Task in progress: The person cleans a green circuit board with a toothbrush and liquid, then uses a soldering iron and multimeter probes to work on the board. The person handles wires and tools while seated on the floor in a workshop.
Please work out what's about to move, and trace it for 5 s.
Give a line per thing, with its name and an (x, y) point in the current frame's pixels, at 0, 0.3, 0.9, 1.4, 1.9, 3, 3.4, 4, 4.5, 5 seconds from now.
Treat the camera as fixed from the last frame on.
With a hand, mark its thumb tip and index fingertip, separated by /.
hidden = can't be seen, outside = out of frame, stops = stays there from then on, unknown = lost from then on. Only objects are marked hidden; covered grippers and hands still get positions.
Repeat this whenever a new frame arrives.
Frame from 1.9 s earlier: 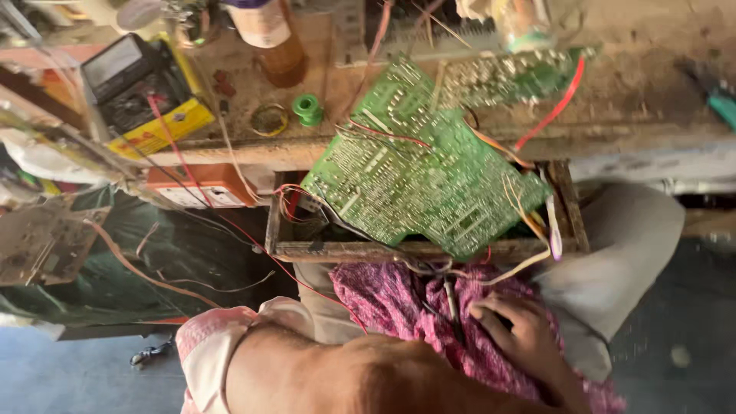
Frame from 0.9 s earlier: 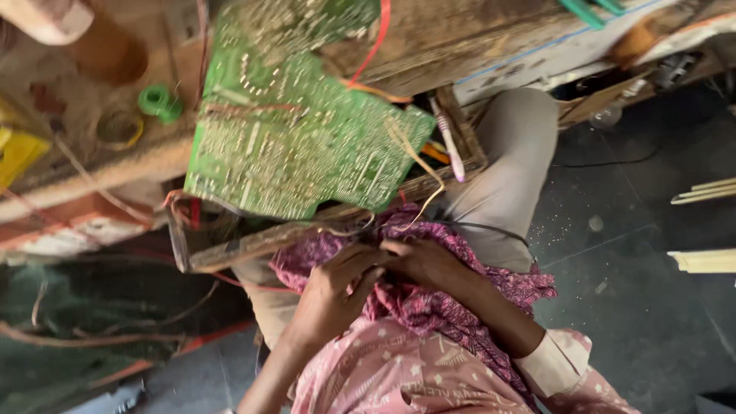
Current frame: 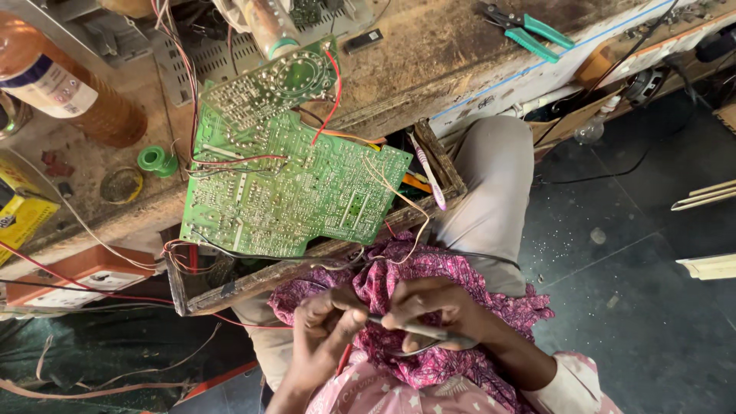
large green circuit board: (282, 184) (282, 184) (282, 184) (282, 184) (288, 173) (290, 170) (294, 167) (291, 175) (325, 214) (321, 197)
grey multimeter probe with black lead: (428, 331) (460, 296) (455, 239) (440, 247) (441, 258) (401, 249) (400, 247) (402, 269) (402, 334) (432, 305)
left hand: (364, 313)/(361, 319) (340, 292)/(335, 291) (295, 279)/(281, 269) (316, 271)/(282, 249) (299, 248)/(272, 243) (305, 239)/(266, 234) (304, 239)/(269, 233) (304, 238)/(271, 236) (310, 240)/(267, 237) (310, 241)/(270, 235)
right hand: (401, 354)/(389, 330) (411, 311)/(403, 303) (416, 214)/(417, 201) (403, 218)/(402, 199) (398, 234)/(398, 218) (372, 234)/(379, 224) (370, 232)/(375, 221) (371, 254)/(373, 244) (409, 338)/(381, 314) (417, 350)/(427, 339)

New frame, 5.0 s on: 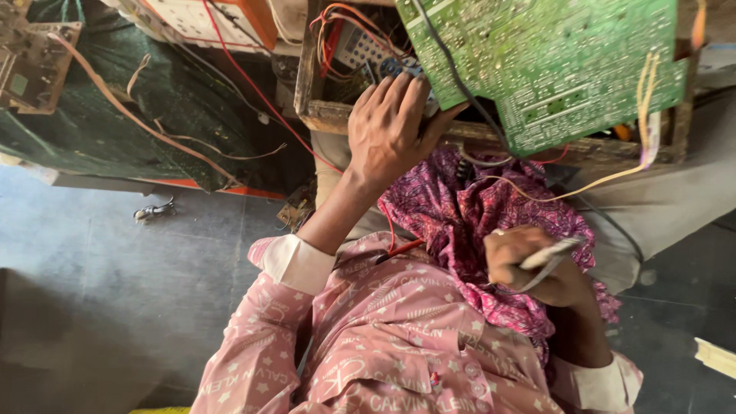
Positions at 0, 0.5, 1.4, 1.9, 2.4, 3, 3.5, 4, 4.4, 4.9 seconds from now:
large green circuit board: (558, 58) (547, 27) (538, 10) (545, 24) (577, 8) outside outside outside stops
grey multimeter probe with black lead: (550, 253) (575, 186) (656, 214) (727, 188) outside outside outside outside stops
left hand: (452, 112)/(422, 78) (457, 106)/(426, 88) (465, 104)/(427, 98) (467, 115)/(427, 103) (470, 116)/(424, 104) (463, 115)/(427, 94) (465, 115)/(429, 93) (466, 117)/(431, 89) (468, 114)/(431, 86) (468, 115)/(429, 95)
right hand: (498, 281)/(505, 277) (542, 155)/(558, 142) (679, 164)/(723, 130) (697, 122)/outside outside outside outside outside outside outside

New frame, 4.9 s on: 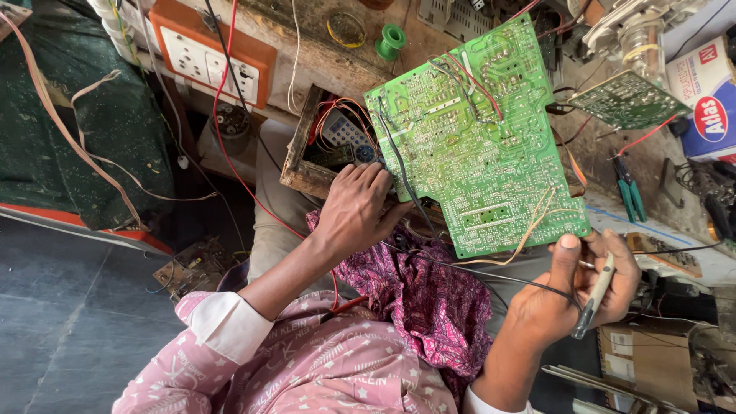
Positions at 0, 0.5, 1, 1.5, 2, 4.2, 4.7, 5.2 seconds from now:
large green circuit board: (481, 144) (474, 144) (476, 145) (464, 162) (481, 160) stops
grey multimeter probe with black lead: (597, 293) (587, 288) (561, 269) (518, 264) (534, 334) hidden hidden hidden
left hand: (410, 204)/(384, 184) (409, 206)/(385, 187) (407, 207)/(382, 189) (395, 211)/(375, 203) (385, 224)/(386, 211) unknown
right hand: (570, 236)/(604, 240) (561, 236)/(595, 237) (537, 232)/(563, 229) (500, 232)/(518, 227) (526, 297)/(540, 284) (104, 356)/outside (181, 327)/(176, 387) (341, 294)/(309, 276)

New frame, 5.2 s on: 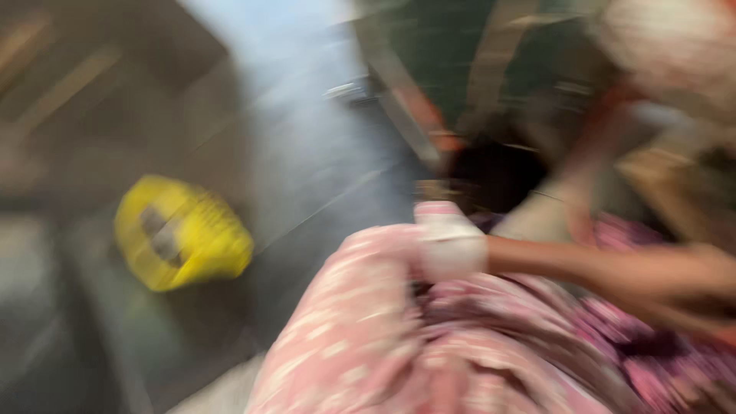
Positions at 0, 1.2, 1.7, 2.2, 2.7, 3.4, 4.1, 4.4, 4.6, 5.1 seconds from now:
red multimeter probe: hidden (692, 337) (701, 347) (702, 345) (705, 349) outside outside outside outside outside
right hand: (598, 305)/(572, 266) (724, 380)/(723, 360) (724, 374)/(733, 358) (726, 378)/(735, 358) outside outside outside outside outside outside

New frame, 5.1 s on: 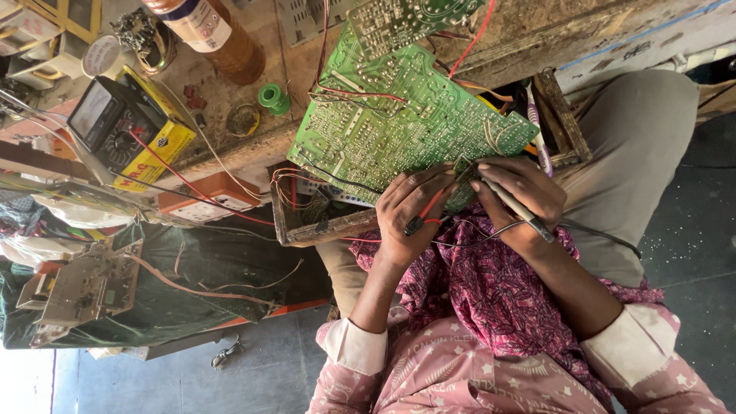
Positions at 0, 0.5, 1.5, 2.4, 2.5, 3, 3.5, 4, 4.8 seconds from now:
grey multimeter probe with black lead: (515, 207) (529, 196) (539, 180) (529, 192) (527, 193) stops
red multimeter probe: (428, 208) (453, 190) (456, 181) (447, 195) (444, 200) (437, 205) stops
left hand: (451, 189)/(449, 172) (448, 205)/(442, 174) (454, 194)/(456, 162) (451, 205)/(446, 172) stops
right hand: (474, 178)/(483, 167) (493, 172)/(498, 162) (505, 167)/(510, 156) (493, 167)/(500, 161) (491, 170)/(499, 162) (488, 168)/(493, 156) stops

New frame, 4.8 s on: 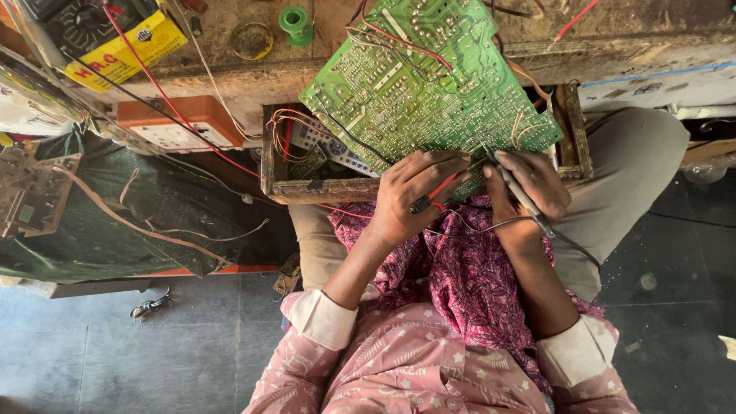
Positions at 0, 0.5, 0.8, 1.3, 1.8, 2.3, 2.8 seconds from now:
red multimeter probe: (436, 191) (429, 193) (432, 194) (435, 193) (443, 188) (452, 177) (446, 185)
left hand: (452, 190)/(463, 160) (459, 182)/(459, 163) (462, 182)/(462, 164) (454, 191)/(467, 164) (443, 201)/(444, 165) (452, 189)/(458, 156) (448, 196)/(453, 161)

